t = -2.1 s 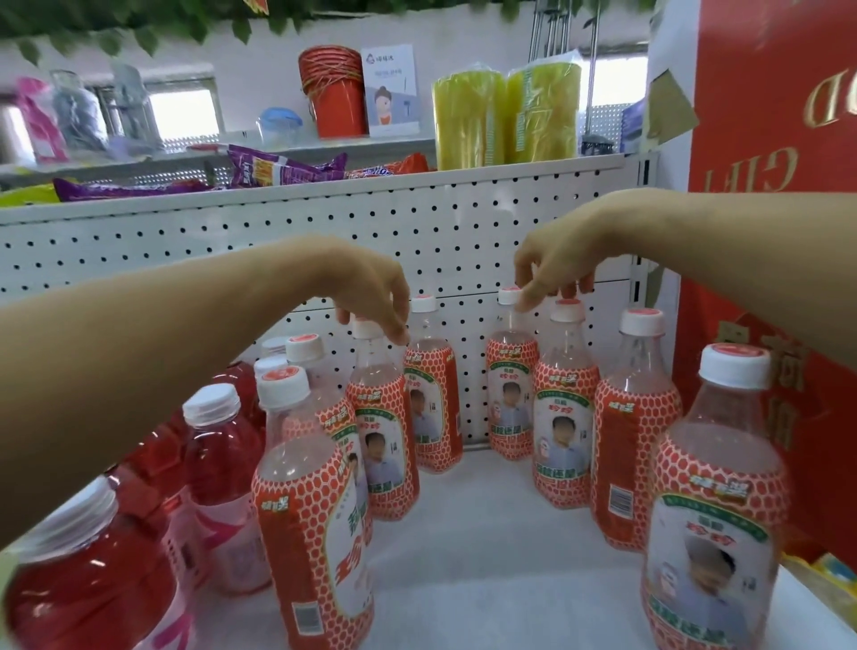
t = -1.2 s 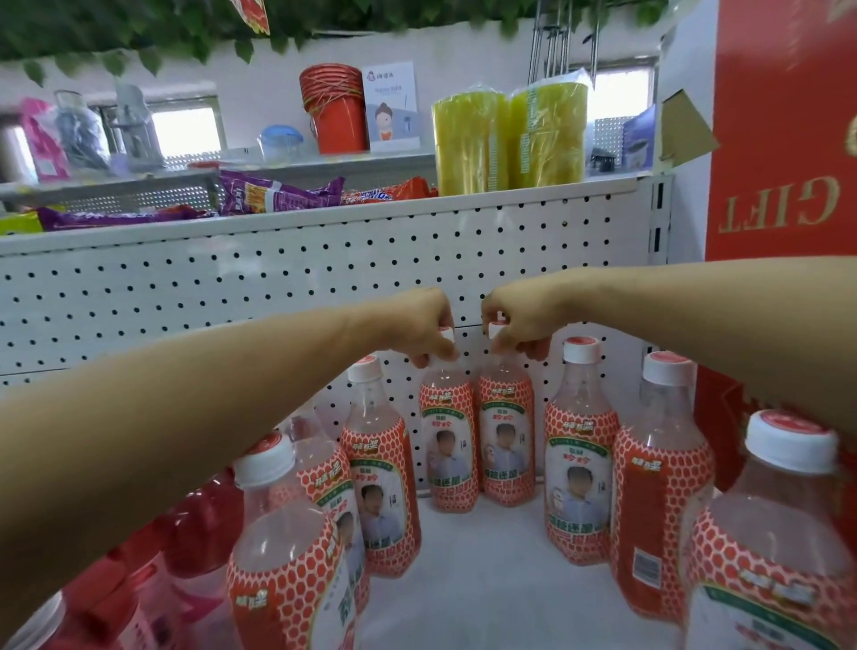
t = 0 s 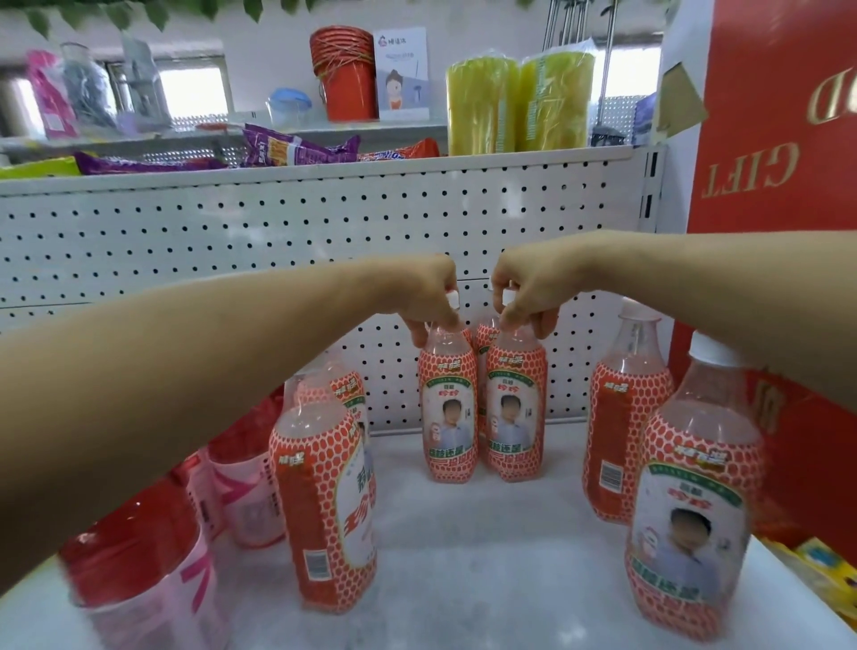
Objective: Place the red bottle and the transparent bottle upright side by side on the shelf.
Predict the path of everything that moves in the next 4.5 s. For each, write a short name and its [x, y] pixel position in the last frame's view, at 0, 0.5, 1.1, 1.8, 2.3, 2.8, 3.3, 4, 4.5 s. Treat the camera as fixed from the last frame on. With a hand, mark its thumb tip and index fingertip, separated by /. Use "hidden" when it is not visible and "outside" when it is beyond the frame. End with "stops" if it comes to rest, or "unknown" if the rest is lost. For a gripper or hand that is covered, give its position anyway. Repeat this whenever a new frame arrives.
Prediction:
lychee soda bottle with red patterned label: [449, 399] [454, 381] stops
lychee soda bottle with red patterned label: [516, 395] [521, 418] [521, 418] [521, 418] [521, 418] [521, 418] [521, 418] [521, 418] hidden
lychee soda bottle with red patterned label: [324, 493] [324, 493] [324, 493] [400, 455] [434, 445] [437, 454] [438, 434] [455, 424] [452, 417]
lychee soda bottle with red patterned label: [694, 496] [694, 496] [694, 496] [591, 478] [550, 461] [547, 455] [540, 444] [534, 430] [536, 428]
left hand: [458, 325]/[449, 310] [489, 320]/[481, 261] [376, 398]/[360, 335] [462, 536]/[395, 461] [470, 555]/[435, 467] [460, 594]/[448, 479] [480, 555]/[441, 465] [504, 506]/[451, 433] [502, 504]/[447, 427]
right hand: [502, 326]/[508, 317] [502, 324]/[487, 274] [630, 330]/[635, 275] [545, 549]/[600, 477] [510, 548]/[545, 469] [508, 536]/[540, 459] [506, 521]/[536, 456] [496, 503]/[529, 446] [505, 500]/[540, 431]

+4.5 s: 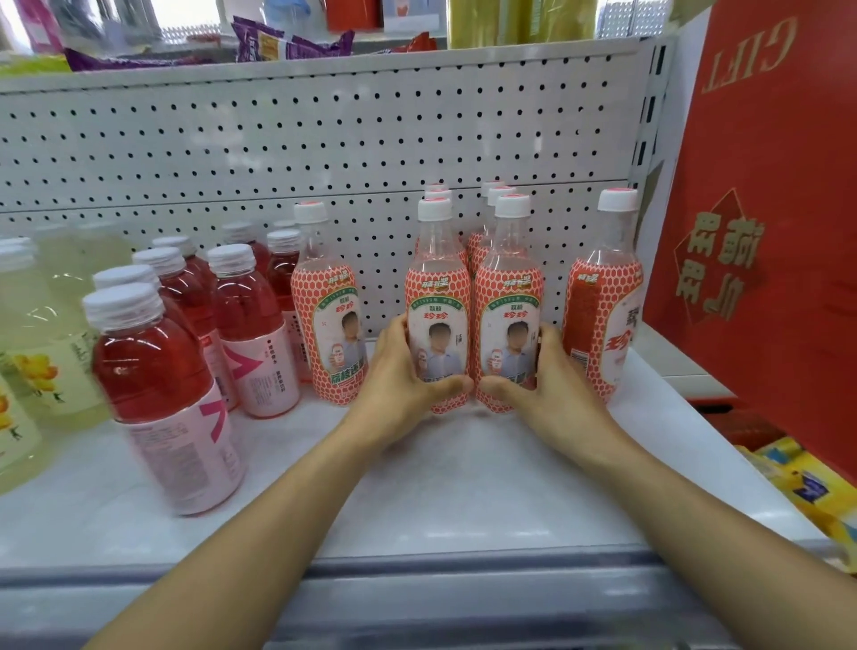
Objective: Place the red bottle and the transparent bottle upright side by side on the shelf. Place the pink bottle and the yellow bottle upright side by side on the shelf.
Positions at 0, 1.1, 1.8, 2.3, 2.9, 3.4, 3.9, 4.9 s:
lychee soda bottle with red patterned label: [328, 315] [350, 343] [431, 353] [446, 349] [411, 361] stops
lychee soda bottle with red patterned label: [603, 306] [601, 337] [551, 353] [531, 351] [540, 356] stops
red drink bottle with pink V label: [165, 399] [165, 399] [165, 399] [165, 399] [165, 399] [165, 399] [215, 373] [322, 364]
red drink bottle with pink V label: [130, 298] [130, 298] [130, 298] [130, 298] [130, 298] [78, 336] [21, 380] outside
red drink bottle with pink V label: [250, 332] [250, 332] [250, 332] [250, 332] [250, 332] [250, 332] [250, 332] [299, 334]
red drink bottle with pink V label: [185, 302] [185, 302] [185, 302] [185, 302] [185, 302] [185, 302] [185, 302] [133, 338]
left hand: [476, 381]/[432, 320] [386, 378]/[333, 317] [477, 448]/[424, 365] [477, 438]/[442, 365] [234, 395]/[97, 326] [104, 388]/outside [111, 354]/[17, 260] [162, 286]/[167, 272]
right hand: [479, 378]/[516, 323] [557, 382]/[598, 321] [497, 435]/[562, 368] [502, 432]/[529, 367] [308, 399]/[328, 332] [102, 329]/[154, 282] [202, 355]/[263, 300] [239, 279]/[259, 265]

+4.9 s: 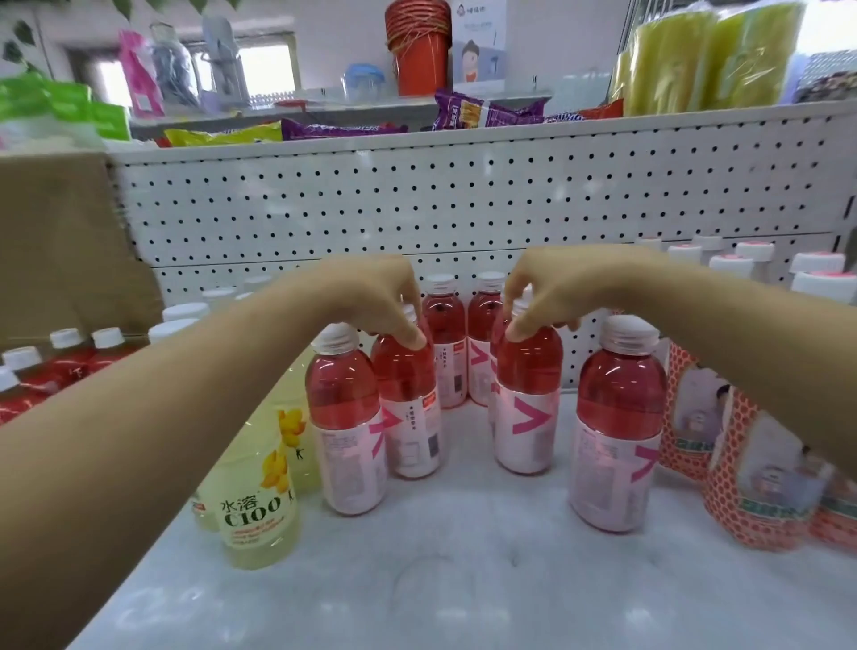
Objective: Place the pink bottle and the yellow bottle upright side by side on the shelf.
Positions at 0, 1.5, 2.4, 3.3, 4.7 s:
red drink bottle with pink V label: [617, 426] [617, 426] [617, 426] [552, 429] [515, 403]
red drink bottle with pink V label: [347, 422] [347, 422] [347, 422] [417, 443] [439, 408]
red drink bottle with pink V label: [526, 389] [586, 389] stops
red drink bottle with pink V label: [406, 395] [361, 398] stops
red drink bottle with pink V label: [445, 342] [439, 371] [454, 378] stops
red drink bottle with pink V label: [485, 338] [506, 359] [502, 374] stops
left hand: [425, 341]/[415, 326] [451, 336]/[457, 303] [456, 322]/[451, 269] [457, 366]/[468, 320] [475, 468]/[423, 383]
right hand: [509, 334]/[512, 320] [505, 316]/[482, 306] [509, 291]/[510, 248] [505, 335]/[525, 319] [486, 465]/[523, 395]

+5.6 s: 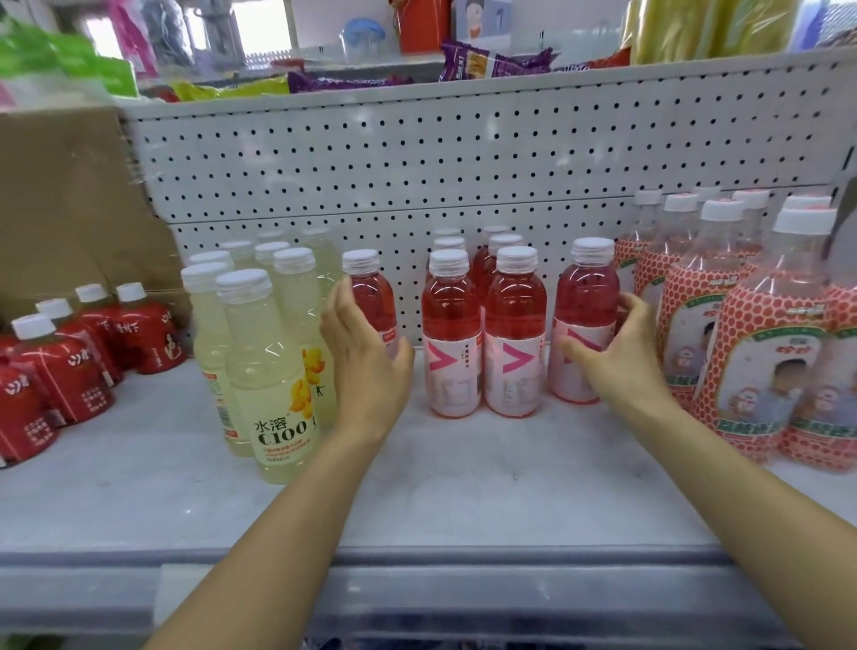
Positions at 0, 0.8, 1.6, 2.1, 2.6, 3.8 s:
red drink bottle with pink V label: [584, 322] [598, 347] [539, 374] [535, 367] [538, 378] [538, 378]
red drink bottle with pink V label: [371, 322] [367, 350] [430, 371] [451, 369] stops
yellow C100 bottle: [268, 378] [268, 378] [268, 378] [268, 378] [268, 378] [148, 378]
yellow C100 bottle: [217, 359] [217, 359] [217, 359] [217, 359] [217, 359] [70, 382]
yellow C100 bottle: [308, 328] [308, 328] [308, 328] [308, 328] [308, 328] [144, 300]
left hand: [399, 338]/[344, 279] [397, 267]/[359, 269] [471, 456]/[426, 384] [488, 450]/[441, 378] [287, 452]/[227, 382] [80, 406]/[85, 316]
right hand: [556, 334]/[614, 292] [556, 352]/[600, 319] [500, 449]/[543, 388] [502, 451]/[541, 384] [345, 440]/[381, 357] [86, 431]/[173, 329]

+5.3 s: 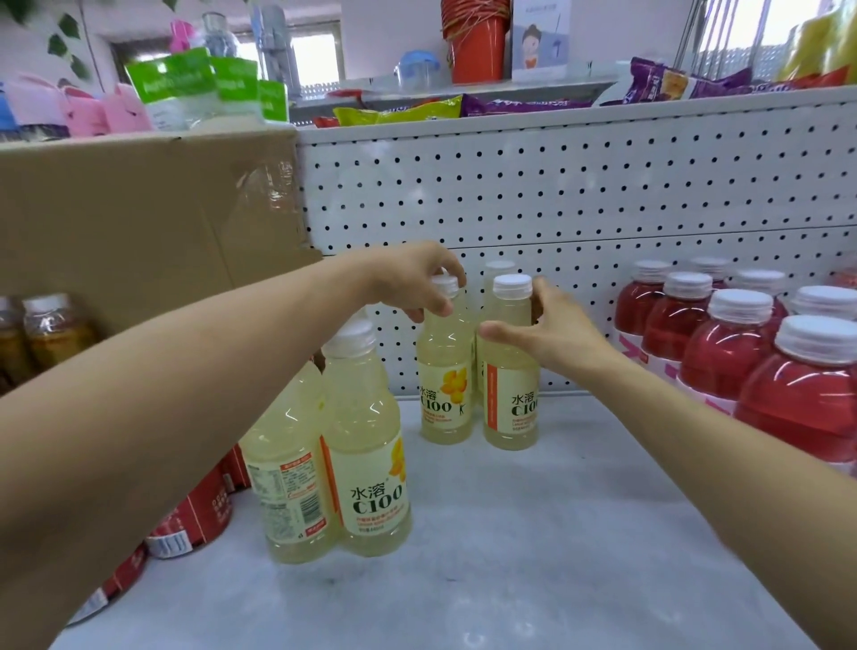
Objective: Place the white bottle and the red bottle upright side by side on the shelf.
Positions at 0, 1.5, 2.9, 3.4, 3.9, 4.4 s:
yellow C100 bottle: [366, 442] [366, 442] [555, 408] [540, 396] [534, 388] [529, 382]
yellow C100 bottle: [291, 462] [291, 462] [451, 422] [458, 404] [455, 392] [451, 394]
left hand: [451, 309]/[467, 286] [328, 307]/[308, 248] [490, 497]/[427, 412] [491, 491]/[444, 418] [478, 480]/[447, 410] [290, 362]/[239, 319]
right hand: [477, 323]/[508, 299] [388, 443]/[416, 371] [521, 494]/[557, 435] [516, 484]/[540, 424] [511, 472]/[541, 423] [377, 395]/[397, 334]

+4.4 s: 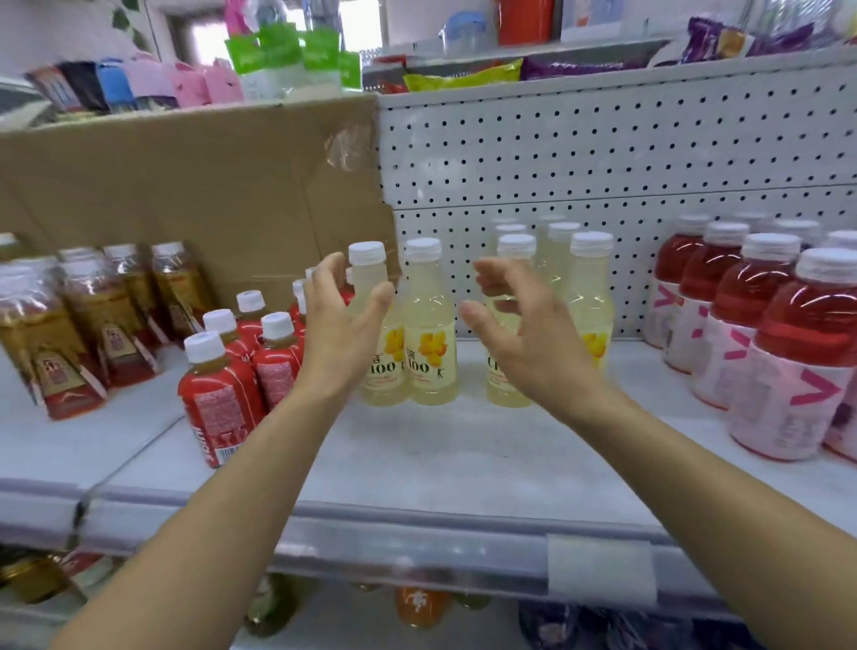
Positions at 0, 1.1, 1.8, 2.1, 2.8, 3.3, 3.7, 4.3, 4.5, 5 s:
yellow C100 bottle: [428, 323] [601, 357] [600, 353] [600, 352] [579, 376] [579, 376] hidden hidden hidden hidden
yellow C100 bottle: [379, 326] [511, 352] [520, 351] [521, 351] [525, 351] [525, 351] [525, 351] hidden hidden hidden
small red juice bottle: [221, 402] [221, 402] [221, 402] [221, 402] [221, 402] [158, 400] [133, 369] stops
small red juice bottle: [284, 365] [284, 365] [284, 365] [284, 365] [284, 365] [282, 374] [386, 359] stops
small red juice bottle: [324, 345] [324, 345] [324, 345] [324, 345] [324, 345] [324, 345] [324, 345] [354, 350] [367, 344] [364, 336]
small red juice bottle: hidden hidden hidden hidden [290, 321] [290, 321] [290, 321] [295, 327] [289, 327] [255, 320]
left hand: [390, 284]/[347, 252] [527, 285]/[515, 286] [542, 291]/[536, 288] [537, 309]/[522, 281] [234, 355]/[225, 322] [188, 341]/[181, 345] [165, 321]/[154, 326] [320, 304]/[323, 300] [297, 302]/[306, 299] [261, 304]/[279, 298]
right hand: [462, 304]/[475, 261] [585, 306]/[583, 295] [593, 305]/[586, 294] [589, 326]/[610, 279] [303, 379]/[307, 350] [269, 332]/[295, 338] [382, 319]/[398, 320] [330, 312]/[342, 311] [350, 310]/[356, 307] [341, 300]/[357, 295]

